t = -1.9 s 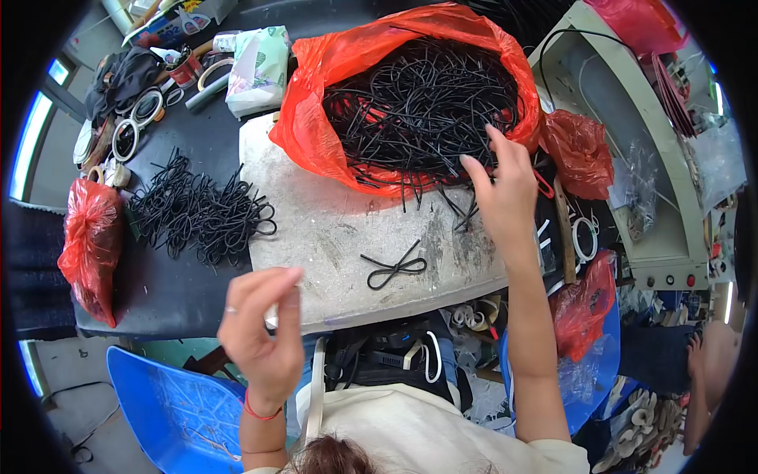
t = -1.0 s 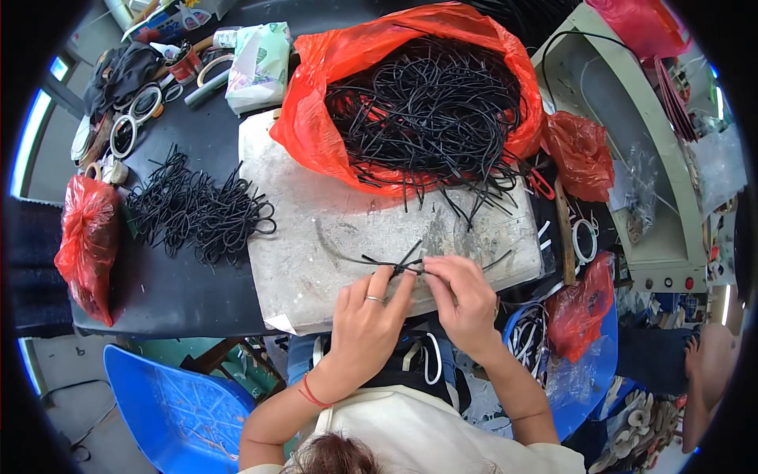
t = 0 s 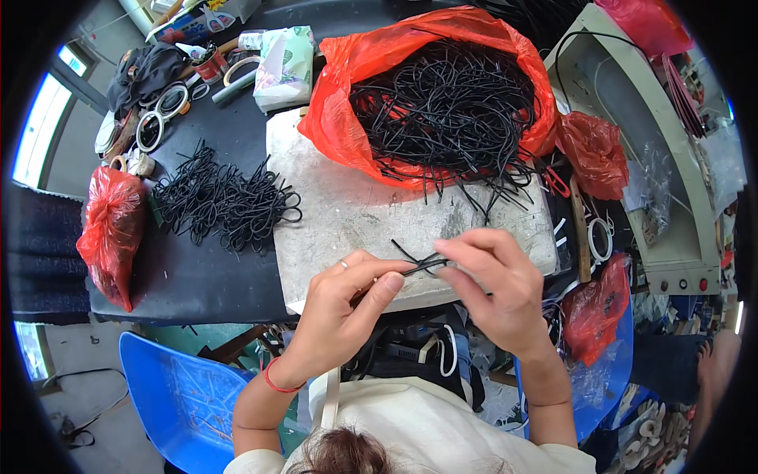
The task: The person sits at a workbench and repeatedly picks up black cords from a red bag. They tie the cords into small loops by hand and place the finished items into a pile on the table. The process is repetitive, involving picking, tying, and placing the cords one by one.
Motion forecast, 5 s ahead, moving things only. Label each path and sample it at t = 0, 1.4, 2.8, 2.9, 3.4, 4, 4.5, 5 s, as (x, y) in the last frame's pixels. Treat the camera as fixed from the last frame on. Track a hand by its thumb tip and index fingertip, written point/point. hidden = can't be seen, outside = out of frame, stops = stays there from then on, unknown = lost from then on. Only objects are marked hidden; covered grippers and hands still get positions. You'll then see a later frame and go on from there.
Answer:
black cord: (424, 267) (383, 258) (392, 282) (393, 283) (413, 307) (413, 298) (407, 301) (402, 287)
left hand: (396, 284)/(403, 267) (378, 267)/(390, 266) (387, 291)/(382, 277) (388, 291)/(378, 276) (406, 321)/(395, 263) (411, 314)/(409, 304) (413, 310)/(418, 302) (399, 303)/(412, 295)
right hand: (448, 266)/(447, 247) (409, 269)/(400, 258) (402, 298)/(405, 293) (399, 292)/(405, 283) (412, 270)/(410, 274) (425, 258)/(427, 267) (416, 275)/(423, 289) (417, 258)/(419, 271)

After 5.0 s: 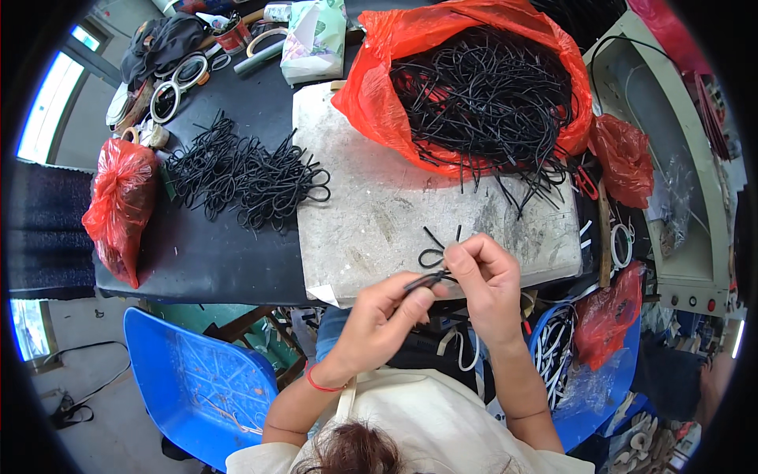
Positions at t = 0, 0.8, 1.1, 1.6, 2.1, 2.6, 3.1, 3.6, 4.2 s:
black cord: (434, 278) (417, 258) (405, 250) (425, 283) (412, 263) (423, 266) (435, 269) (420, 287) (415, 268)
left hand: (430, 294)/(442, 286) (411, 263)/(417, 263) (399, 242)/(415, 239) (424, 284)/(433, 285) (408, 265)/(419, 255) (427, 278)/(432, 274) (428, 288)/(431, 275) (417, 279)/(417, 293) (385, 247)/(414, 260)
right hand: (453, 249)/(452, 262) (436, 280)/(426, 262) (428, 291)/(429, 274) (441, 253)/(429, 265) (453, 219)/(429, 225) (435, 250)/(435, 257) (445, 242)/(446, 261) (428, 295)/(438, 290) (440, 259)/(429, 269)

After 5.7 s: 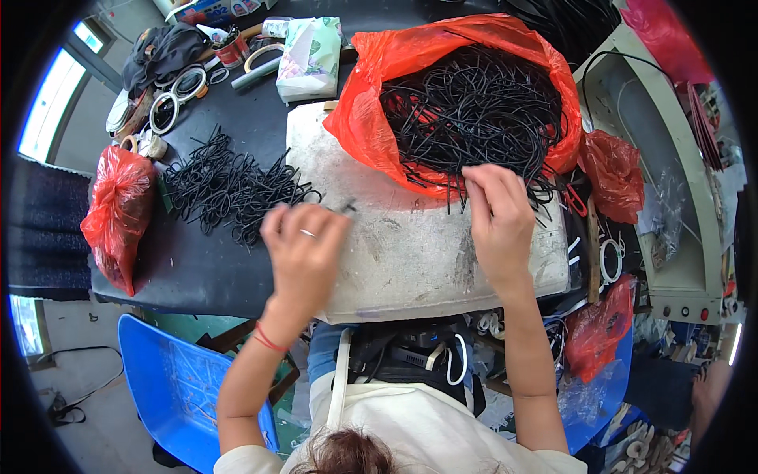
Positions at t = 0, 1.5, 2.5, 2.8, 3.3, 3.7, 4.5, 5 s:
black cord: (464, 178) (383, 248) (391, 261) (389, 272) (396, 263) (401, 265) (413, 299) (405, 295)
left hand: (337, 233)/(343, 220) (381, 260)/(395, 253) (386, 271)/(395, 273) (381, 276)/(384, 272) (384, 276)/(390, 261) (386, 275)/(390, 260) (410, 314)/(407, 297) (403, 308)/(401, 302)
right hand: (474, 187)/(472, 172) (413, 268)/(405, 251) (417, 274)/(417, 260) (423, 288)/(412, 275) (408, 303)/(400, 288) (402, 285)/(404, 279) (416, 262)/(411, 264) (409, 283)/(408, 277)

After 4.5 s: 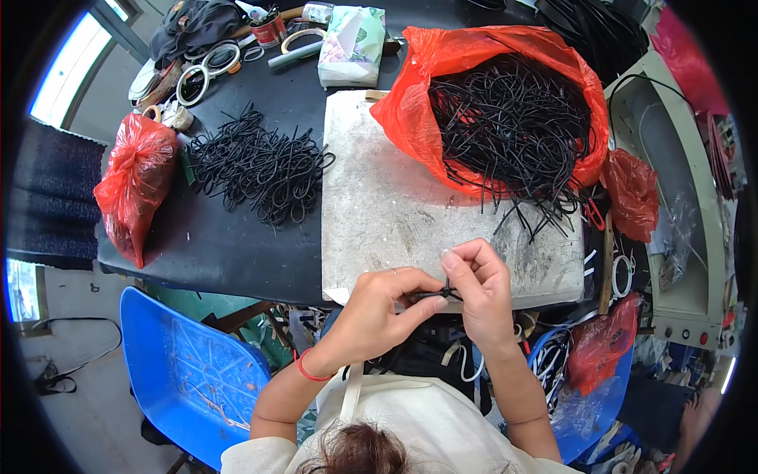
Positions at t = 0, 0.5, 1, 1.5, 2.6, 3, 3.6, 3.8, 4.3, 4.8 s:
black cord: (443, 292) (435, 287) (445, 295) (438, 299) (436, 267) (436, 263) (456, 274) (460, 266) (437, 256) (450, 288)
left hand: (438, 306)/(436, 290) (432, 299)/(429, 294) (435, 309)/(436, 298) (431, 311)/(428, 308) (424, 270)/(425, 276) (426, 262)/(428, 275) (448, 290)/(446, 282) (452, 281)/(449, 274) (433, 253)/(441, 252) (446, 282)/(453, 285)
right hand: (450, 255)/(443, 258) (441, 275)/(440, 269) (445, 271)/(444, 273) (438, 291)/(448, 300) (443, 277)/(443, 275) (443, 280)/(439, 274) (465, 255)/(473, 275) (467, 255)/(469, 271) (469, 267)/(464, 259) (465, 256)/(448, 265)

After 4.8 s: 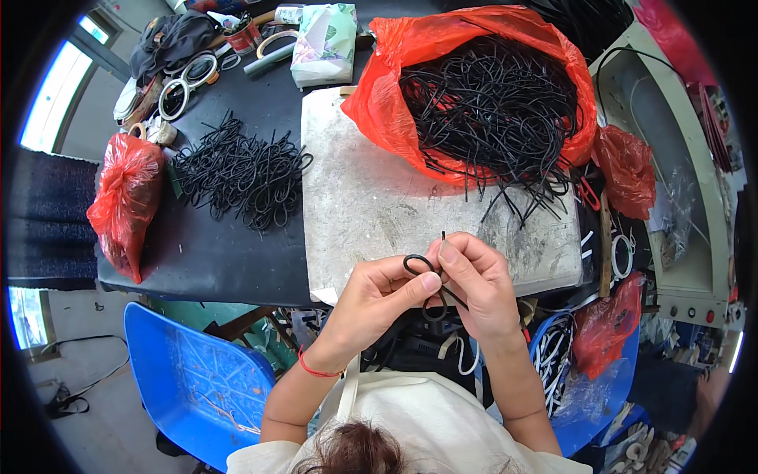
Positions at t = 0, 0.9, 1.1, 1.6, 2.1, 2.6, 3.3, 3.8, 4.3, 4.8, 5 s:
black cord: (435, 282) (436, 265) (433, 254) (418, 251) (298, 189) hidden hidden hidden hidden hidden hidden
black cord: hidden hidden hidden hidden (510, 194) (430, 260) (414, 234) (411, 247) (391, 239) (412, 254) (409, 258)
left hand: (432, 276)/(439, 279) (429, 277)/(428, 265) (426, 266)/(429, 257) (385, 244)/(414, 242) (280, 203)/(268, 181) (415, 271)/(422, 266) (404, 245)/(412, 241) (401, 255)/(413, 254) (384, 253)/(387, 247) (397, 262)/(408, 246) (394, 268)/(402, 256)
right hand: (450, 248)/(433, 258) (441, 254)/(456, 265) (446, 241)/(450, 255) (456, 249)/(434, 250) (511, 215)/(505, 190) (457, 263)/(443, 249) (425, 256)/(418, 236) (429, 252)/(432, 239) (444, 263)/(438, 252) (431, 276)/(424, 262) (424, 293)/(414, 276)

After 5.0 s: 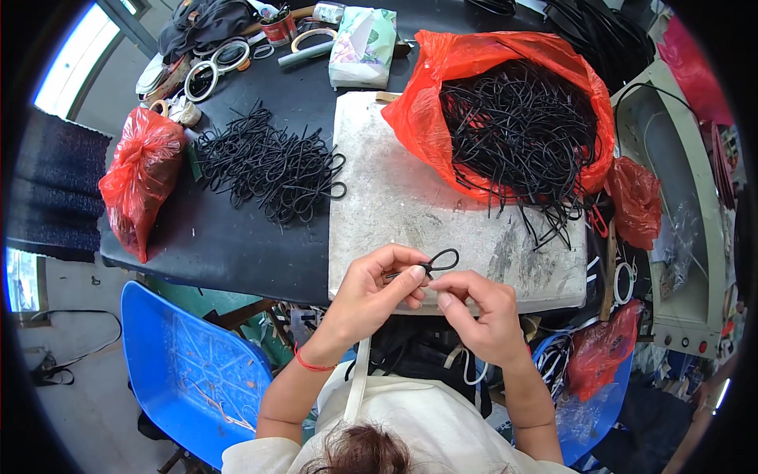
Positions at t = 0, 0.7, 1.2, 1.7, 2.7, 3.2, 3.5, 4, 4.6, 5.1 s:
black cord: (434, 264) (440, 236) (457, 281) (462, 285) (452, 298) (464, 292) (448, 262) (450, 264) (450, 275) (460, 290)
left hand: (419, 272)/(427, 262) (423, 252)/(414, 232) (451, 293)/(450, 243) (456, 294)/(453, 285) (444, 306)/(442, 303) (452, 306)/(452, 295) (439, 271)/(441, 268) (441, 266)/(438, 273) (450, 267)/(460, 268) (456, 289)/(465, 286)
right hand: (445, 300)/(437, 282) (449, 255)/(453, 257) (471, 256)/(466, 261) (481, 259)/(468, 258) (455, 286)/(461, 298) (473, 263)/(481, 290) (467, 267)/(464, 268) (459, 278)/(452, 268) (476, 255)/(470, 238) (473, 255)/(455, 263)

